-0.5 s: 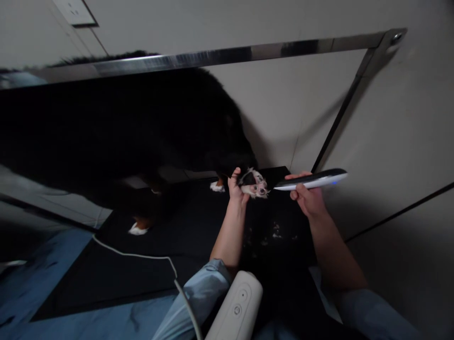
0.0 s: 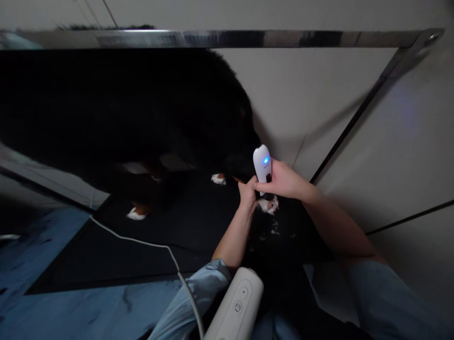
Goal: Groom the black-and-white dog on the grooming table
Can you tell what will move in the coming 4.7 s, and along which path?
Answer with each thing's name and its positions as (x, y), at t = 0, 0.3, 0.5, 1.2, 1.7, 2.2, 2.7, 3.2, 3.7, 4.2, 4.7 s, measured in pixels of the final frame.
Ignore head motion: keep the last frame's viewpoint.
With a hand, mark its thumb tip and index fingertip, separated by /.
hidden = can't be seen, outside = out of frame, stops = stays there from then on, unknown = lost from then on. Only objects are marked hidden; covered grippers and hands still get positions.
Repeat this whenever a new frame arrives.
white and black electric trimmer: (263, 167) (256, 177) (266, 175) (291, 160) (269, 217) (261, 223) (263, 208) (236, 180) (226, 186) (243, 177) (246, 174)
dog's white hind paw: (268, 203) (267, 205) (267, 206) (245, 191) (236, 184) stops
dog's white hind paw: (219, 178) (219, 178) (219, 178) (219, 178) (219, 178) (223, 187) (229, 199) (223, 203) stops
right hand: (256, 185)/(260, 174) (253, 190)/(256, 178) (257, 191)/(260, 181) (275, 172)/(278, 166) (264, 214)/(266, 218) (257, 222)/(260, 225) (257, 206)/(260, 210) (228, 185)/(235, 185) (219, 193)/(223, 184) (230, 184)/(235, 183) (235, 182)/(236, 181)

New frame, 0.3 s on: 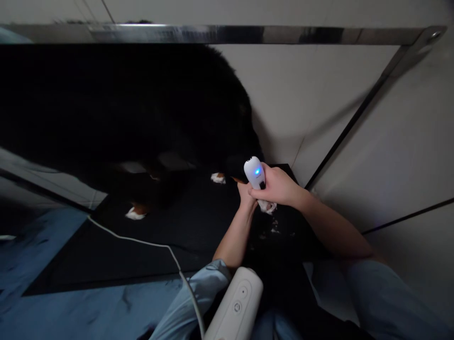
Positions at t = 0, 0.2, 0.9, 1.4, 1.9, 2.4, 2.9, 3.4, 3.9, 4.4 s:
white and black electric trimmer: (256, 176) (267, 174) (292, 158) (268, 216) (261, 222) (263, 207) (236, 178) (225, 185) (243, 176) (245, 173)
dog's white hind paw: (268, 204) (267, 205) (245, 189) (235, 183) stops
dog's white hind paw: (218, 178) (218, 178) (218, 178) (218, 178) (223, 186) (229, 197) (223, 202) stops
right hand: (253, 189)/(256, 176) (257, 189)/(261, 179) (276, 171)/(279, 164) (264, 212)/(265, 217) (256, 221)/(260, 224) (257, 204)/(259, 209) (228, 184)/(234, 183) (219, 192)/(223, 183) (230, 182)/(235, 181) (235, 180)/(236, 180)

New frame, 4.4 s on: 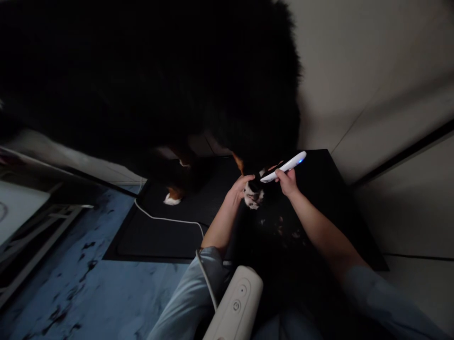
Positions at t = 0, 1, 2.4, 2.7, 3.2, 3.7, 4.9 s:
white and black electric trimmer: (284, 166) (279, 203) (283, 210) (280, 205) (269, 196) (274, 206) (286, 198)
right hand: (272, 175)/(272, 174) (266, 206)/(270, 196) (268, 208)/(277, 204) (268, 202)/(276, 198) (261, 206)/(262, 197) (264, 209)/(262, 200) (276, 198)/(280, 192)

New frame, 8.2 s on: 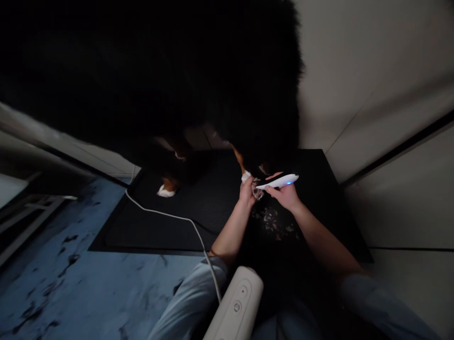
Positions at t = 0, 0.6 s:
white and black electric trimmer: (279, 181) (272, 197)
right hand: (264, 188)/(267, 182) (264, 203)/(264, 193)

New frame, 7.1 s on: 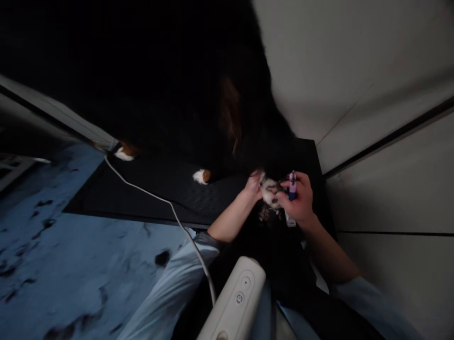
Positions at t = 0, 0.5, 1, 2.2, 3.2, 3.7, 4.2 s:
pink and blue nail clippers: (292, 186) (272, 168) (257, 174) (285, 214) (286, 212) (284, 212) (285, 216)
dog's white hind paw: (270, 192) (267, 201) (274, 215) hidden (272, 200) (274, 207) (273, 200)
right hand: (274, 187)/(276, 179) (262, 178)/(266, 182) (261, 182)/(265, 180) (281, 222)/(281, 205) (281, 216)/(283, 198) (279, 218)/(282, 199) (278, 220)/(279, 205)

